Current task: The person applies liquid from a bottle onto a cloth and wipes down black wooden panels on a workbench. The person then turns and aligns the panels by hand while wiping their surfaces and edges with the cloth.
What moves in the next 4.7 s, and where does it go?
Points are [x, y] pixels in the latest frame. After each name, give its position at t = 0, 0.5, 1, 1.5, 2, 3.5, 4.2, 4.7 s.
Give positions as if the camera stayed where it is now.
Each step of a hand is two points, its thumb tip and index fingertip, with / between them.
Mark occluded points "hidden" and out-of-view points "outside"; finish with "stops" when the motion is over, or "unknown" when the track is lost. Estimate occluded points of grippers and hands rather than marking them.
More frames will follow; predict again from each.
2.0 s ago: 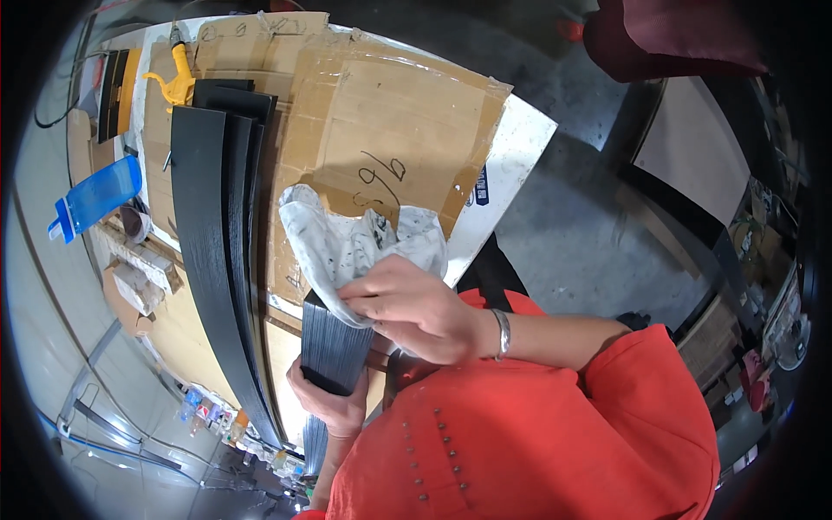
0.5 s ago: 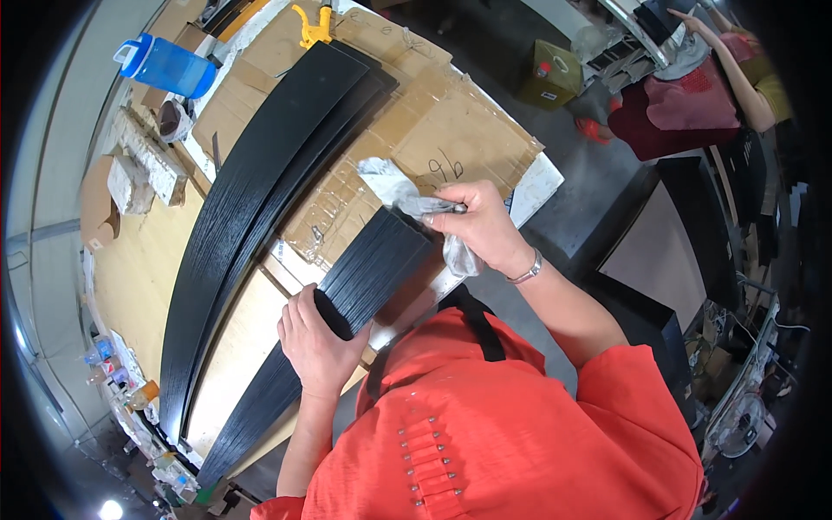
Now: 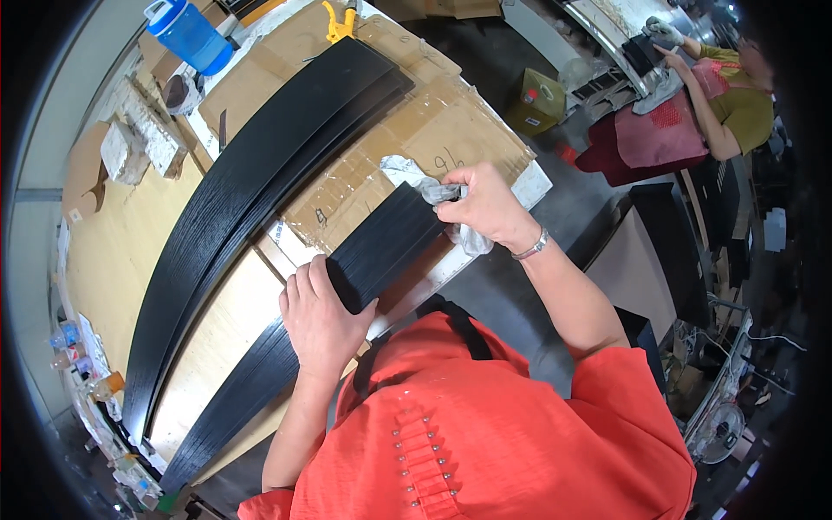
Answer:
stained white cloth: [439, 198] [445, 196] [449, 196] [448, 195] [460, 210] [457, 222] [461, 215] [461, 194]
right hand: [439, 211]/[435, 201] [446, 204]/[439, 195] [444, 204]/[437, 191] [444, 203]/[436, 185] [440, 203]/[436, 190] [440, 200]/[444, 199] [442, 208]/[431, 189] [446, 181]/[442, 170]

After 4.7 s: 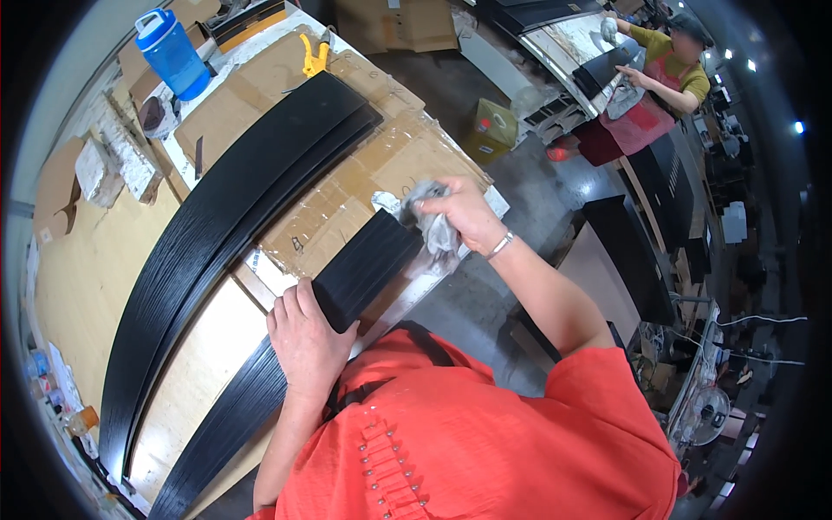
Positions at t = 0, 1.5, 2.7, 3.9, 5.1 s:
stained white cloth: [429, 218] [346, 276] [338, 276] [180, 503] [195, 481]
stack of long black wooden panels: [265, 372] [261, 382] [272, 378] [238, 420] [220, 409]
left hand: [346, 325]/[303, 280] [354, 318]/[337, 283] [375, 322]/[339, 270] [188, 488]/[177, 482] [190, 468]/[175, 463]
right hand: [416, 207]/[411, 198] [394, 200]/[377, 188] [392, 258]/[364, 230] [415, 247]/[369, 211] [317, 353]/[269, 328]

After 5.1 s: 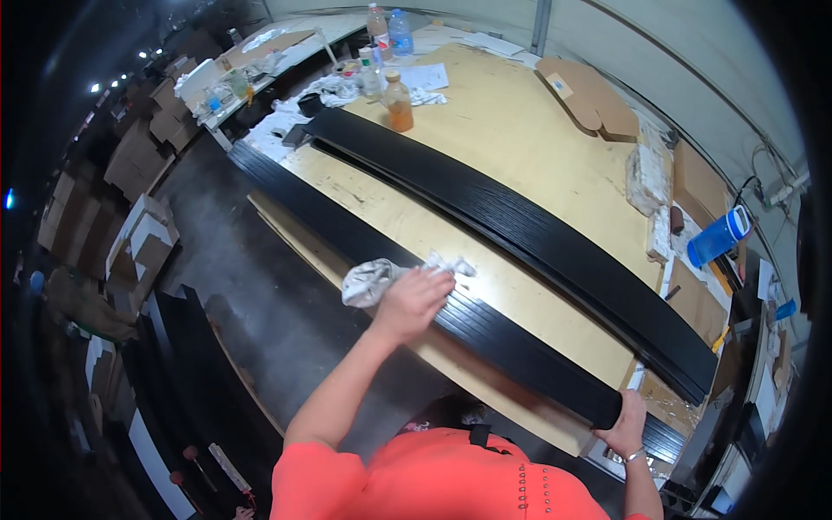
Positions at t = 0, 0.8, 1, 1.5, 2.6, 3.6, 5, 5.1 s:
stained white cloth: [380, 281] [269, 186] [331, 155] [385, 172] [376, 141] [412, 155] stops
stack of long black wooden panels: [478, 328] [374, 242] [387, 248] [413, 260] [364, 268] [359, 264] [395, 283] [394, 284]
left hand: [444, 302]/[453, 284] [307, 166]/[312, 160] [354, 140]/[359, 135] [402, 155]/[400, 156] [408, 124]/[413, 115] [328, 235]/[344, 233] [320, 229]/[331, 228] [319, 228]/[330, 226]
right hand: [595, 430]/[618, 396] [435, 320]/[451, 272] [440, 320]/[457, 277] [447, 322]/[466, 279] [410, 319]/[428, 277] [425, 324]/[427, 304] [403, 298]/[406, 279] [402, 297]/[405, 279]

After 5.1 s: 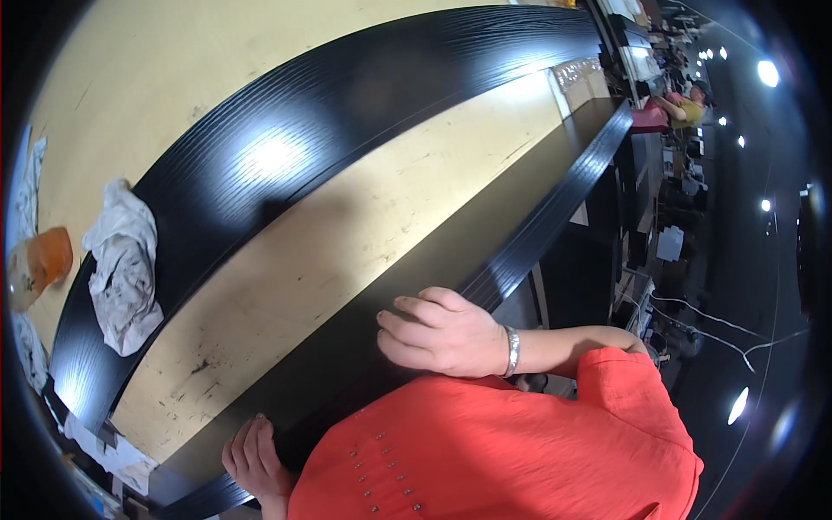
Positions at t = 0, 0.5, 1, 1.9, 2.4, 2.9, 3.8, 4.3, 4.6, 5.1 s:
stack of long black wooden panels: [370, 341] [380, 345] [378, 343] [423, 288] [415, 252] [408, 253] [368, 322] [345, 338] [335, 341] [337, 346]
left hand: [266, 435]/[262, 420] [279, 442]/[264, 423] [289, 444]/[273, 425] [269, 434]/[256, 414] [271, 459]/[233, 403] [276, 459]/[255, 397] [255, 431]/[250, 370] [289, 391]/[260, 364] [287, 369]/[261, 361] [326, 401]/[293, 373]
right hand: [410, 343]/[386, 336] [419, 346]/[391, 340] [468, 334]/[434, 300] [430, 335]/[400, 310] [424, 313]/[382, 289] [375, 296]/[346, 277] [404, 300]/[373, 281] [432, 277]/[375, 246] [430, 275]/[381, 253] [451, 306]/[398, 262]

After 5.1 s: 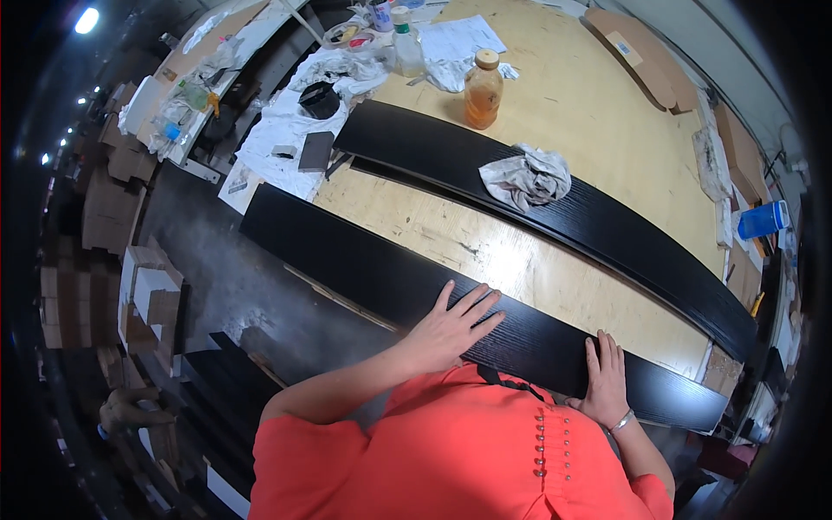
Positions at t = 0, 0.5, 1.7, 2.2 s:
left hand: [467, 356]/[500, 316] [460, 368]/[480, 343] [519, 285]/[489, 269] [494, 289]/[485, 273]
right hand: [571, 402]/[591, 340] [564, 412]/[574, 363] [608, 331]/[617, 336] [587, 335]/[595, 339]

